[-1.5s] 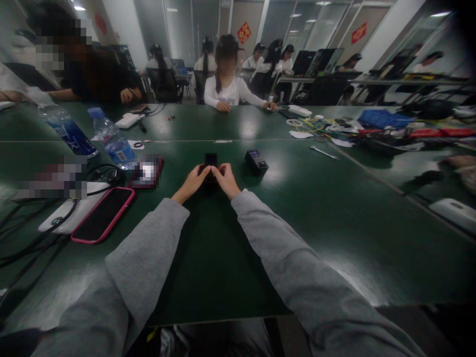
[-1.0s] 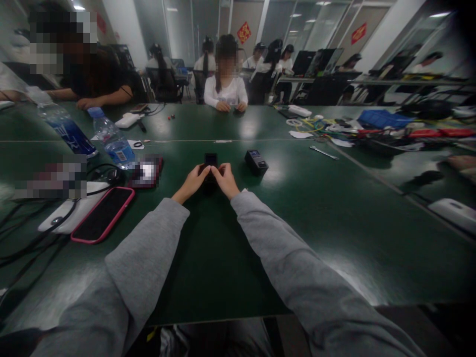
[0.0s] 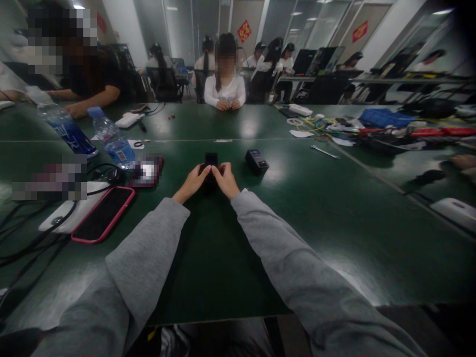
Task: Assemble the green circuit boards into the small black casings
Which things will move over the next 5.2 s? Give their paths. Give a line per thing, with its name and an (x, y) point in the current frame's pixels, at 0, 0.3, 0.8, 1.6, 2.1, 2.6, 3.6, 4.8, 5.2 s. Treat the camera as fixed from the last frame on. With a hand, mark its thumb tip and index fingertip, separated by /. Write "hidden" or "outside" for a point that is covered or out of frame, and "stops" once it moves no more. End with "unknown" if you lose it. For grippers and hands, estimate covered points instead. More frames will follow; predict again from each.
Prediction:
small black casing: (211, 167) (211, 166) (212, 166) (211, 166) (212, 166) (211, 166) (212, 166) (216, 163) (222, 160)
left hand: (210, 166)/(210, 165) (210, 166)/(210, 165) (210, 166)/(210, 165) (209, 166)/(210, 165) (210, 166)/(210, 166) (209, 166)/(210, 165) (210, 166)/(211, 165) (206, 163)/(211, 154) (201, 160)/(203, 151)
right hand: (212, 166)/(219, 168) (212, 166)/(219, 168) (212, 167)/(219, 168) (212, 167)/(219, 169) (212, 166)/(219, 169) (212, 166)/(219, 169) (212, 166)/(220, 167) (208, 169)/(226, 148) (220, 164)/(233, 146)

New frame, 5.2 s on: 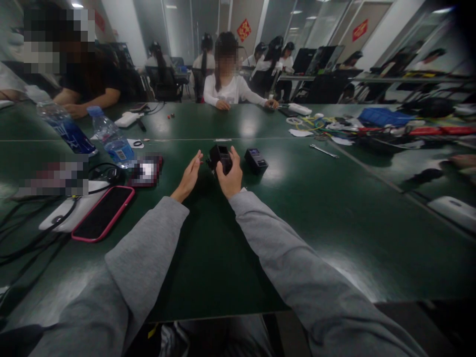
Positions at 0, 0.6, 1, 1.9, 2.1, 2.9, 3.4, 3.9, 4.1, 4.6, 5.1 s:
small black casing: (221, 159) (220, 158) (233, 158) (230, 167) stops
small black casing: (257, 161) (257, 161) (257, 161) (252, 158) (246, 158) (262, 162) (260, 161) (266, 163) (269, 167) (352, 208) (379, 214)
left hand: (200, 159)/(203, 150) (211, 173)/(214, 160) (210, 173)/(212, 160) (210, 173)/(211, 160) (210, 173)/(211, 160) (210, 172)/(211, 159) (213, 172)/(218, 167) (209, 169)/(214, 163) (202, 169)/(202, 162) (204, 175)/(204, 168) (206, 175)/(205, 169)
right hand: (220, 163)/(233, 146) (221, 162)/(225, 150) (230, 160)/(238, 150) (251, 167)/(255, 155) (247, 170)/(251, 155) (263, 164)/(270, 152) (270, 162)/(269, 157) (277, 161)/(277, 161) (272, 161)/(283, 158) (354, 220)/(357, 198) (356, 194)/(375, 173)

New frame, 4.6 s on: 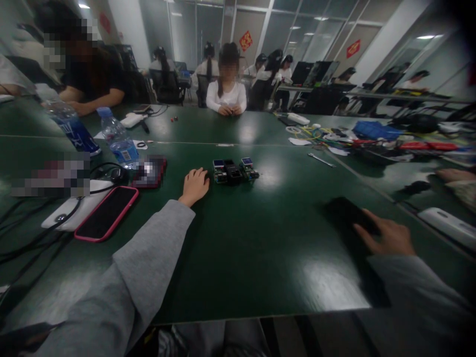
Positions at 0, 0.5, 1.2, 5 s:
small black casing: (351, 216) (374, 222) (426, 234) (426, 234)
green circuit board: (249, 169) (249, 169) (250, 168) (436, 229)
right hand: (353, 227)/(355, 206) (355, 203)/(373, 183) (255, 170)/(254, 164) unknown

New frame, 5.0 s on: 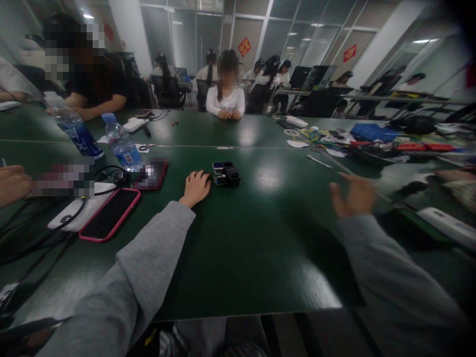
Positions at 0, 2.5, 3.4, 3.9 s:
green circuit board: (219, 174) (219, 174) (224, 172) (231, 172)

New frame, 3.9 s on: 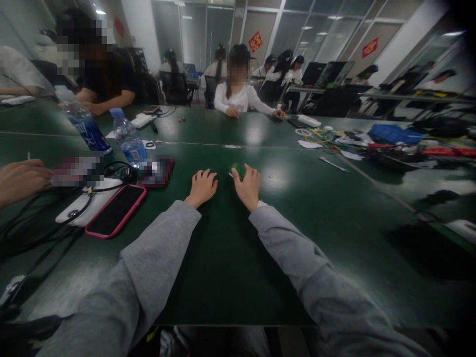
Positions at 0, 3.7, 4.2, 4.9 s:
small black casing: (446, 250) hidden (241, 173) (237, 174)
green circuit board: (238, 172) (224, 175) stops

